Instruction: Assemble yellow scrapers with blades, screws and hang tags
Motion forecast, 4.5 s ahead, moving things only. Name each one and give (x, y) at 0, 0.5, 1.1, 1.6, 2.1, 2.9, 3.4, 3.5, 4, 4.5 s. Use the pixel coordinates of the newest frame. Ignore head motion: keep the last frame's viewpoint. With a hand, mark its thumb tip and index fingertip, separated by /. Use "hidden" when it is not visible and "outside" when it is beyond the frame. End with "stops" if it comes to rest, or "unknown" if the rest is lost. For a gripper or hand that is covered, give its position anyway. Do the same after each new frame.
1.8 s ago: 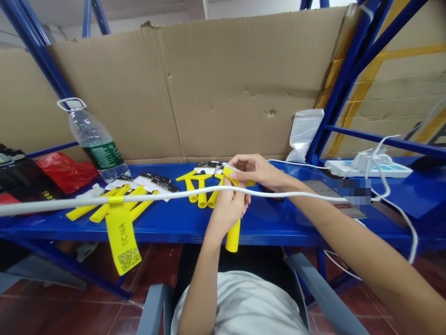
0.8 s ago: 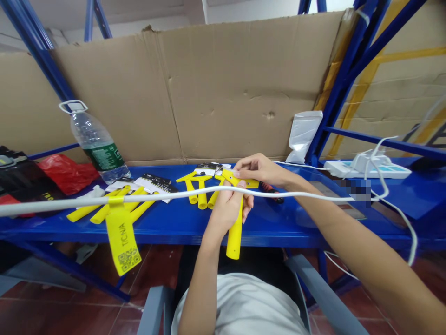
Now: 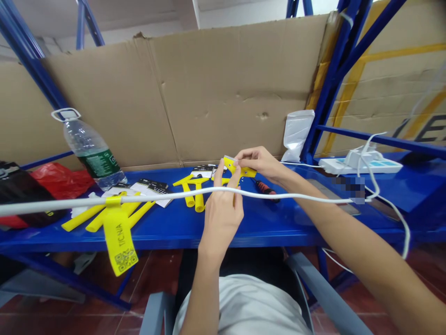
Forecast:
yellow scraper with blade: (235, 183) (235, 183) (233, 182) (232, 182) (232, 182) (209, 193) (207, 193) (206, 193) (207, 193) (212, 191)
left hand: (238, 189)/(243, 167) (250, 193)/(252, 177) (244, 193)/(250, 174) (239, 193)/(249, 172) (236, 192)/(246, 173) (207, 179)/(202, 160) (201, 177)/(203, 160) (203, 177)/(206, 160) (203, 178)/(206, 165) (211, 173)/(212, 164)
right hand: (233, 165)/(235, 166) (231, 165)/(233, 168) (230, 165)/(231, 169) (230, 162)/(232, 170) (233, 165)/(233, 169) (243, 179)/(239, 177) (245, 180)/(245, 182) (246, 180)/(246, 182) (244, 175)/(243, 177) (238, 157)/(235, 159)

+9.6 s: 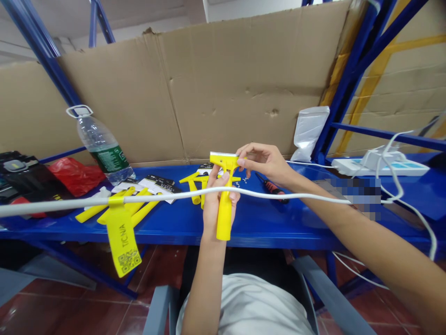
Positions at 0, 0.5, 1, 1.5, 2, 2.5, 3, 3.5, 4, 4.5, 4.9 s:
right hand: (238, 166)/(241, 161) (238, 164)/(241, 161) (238, 166)/(241, 162) (238, 165)/(240, 162) (239, 164)/(240, 160) (243, 148)/(241, 151) (251, 178)/(248, 178) (251, 179)/(248, 180) (250, 178)/(248, 180) (254, 180)/(253, 180) (253, 180)/(254, 181)

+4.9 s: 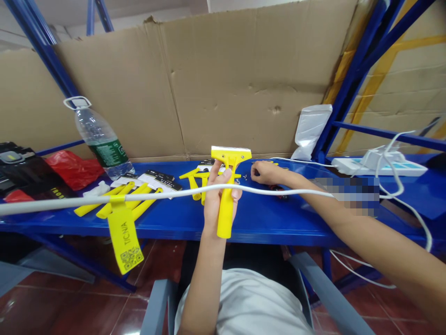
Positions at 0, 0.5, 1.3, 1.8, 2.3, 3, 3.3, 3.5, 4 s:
yellow scraper with blade: (228, 186) (228, 186) (233, 186) (244, 190) stops
small metal screw: hidden hidden (250, 145) (239, 160) hidden hidden hidden hidden hidden
left hand: (230, 169)/(222, 152) (231, 169)/(223, 153) (233, 169)/(227, 159) (243, 174)/(235, 167) stops
right hand: (253, 177)/(254, 179) (251, 175)/(250, 175) (250, 145)/(252, 145) (239, 160)/(241, 161) (238, 168)/(239, 168) (238, 168)/(241, 167) (238, 167)/(242, 166) (237, 167)/(241, 166) (237, 166)/(239, 163)

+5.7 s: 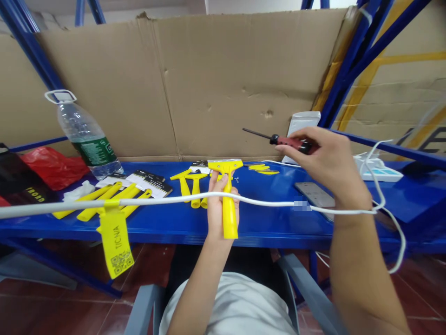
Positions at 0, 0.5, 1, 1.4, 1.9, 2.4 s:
yellow scraper with blade: (228, 194) (235, 196) (236, 199) stops
red and black screwdriver: (286, 141) (325, 141) (335, 146) (321, 149) stops
left hand: (227, 176)/(221, 169) (233, 179)/(227, 170) (236, 180)/(230, 171) (236, 180)/(230, 171) (239, 181)/(231, 171) (242, 181)/(232, 172)
right hand: (276, 146)/(286, 145) (321, 136)/(350, 131) (348, 139)/(373, 121) (322, 144)/(348, 124) (311, 142)/(340, 125) (308, 149)/(343, 117)

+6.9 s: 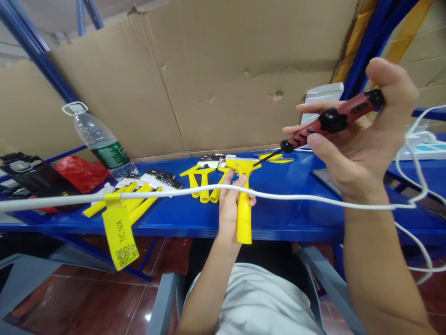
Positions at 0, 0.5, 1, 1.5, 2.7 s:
right hand: (296, 154)/(375, 75) (295, 152)/(369, 78) (294, 156)/(372, 77) (300, 159)/(374, 73) (289, 152)/(361, 84)

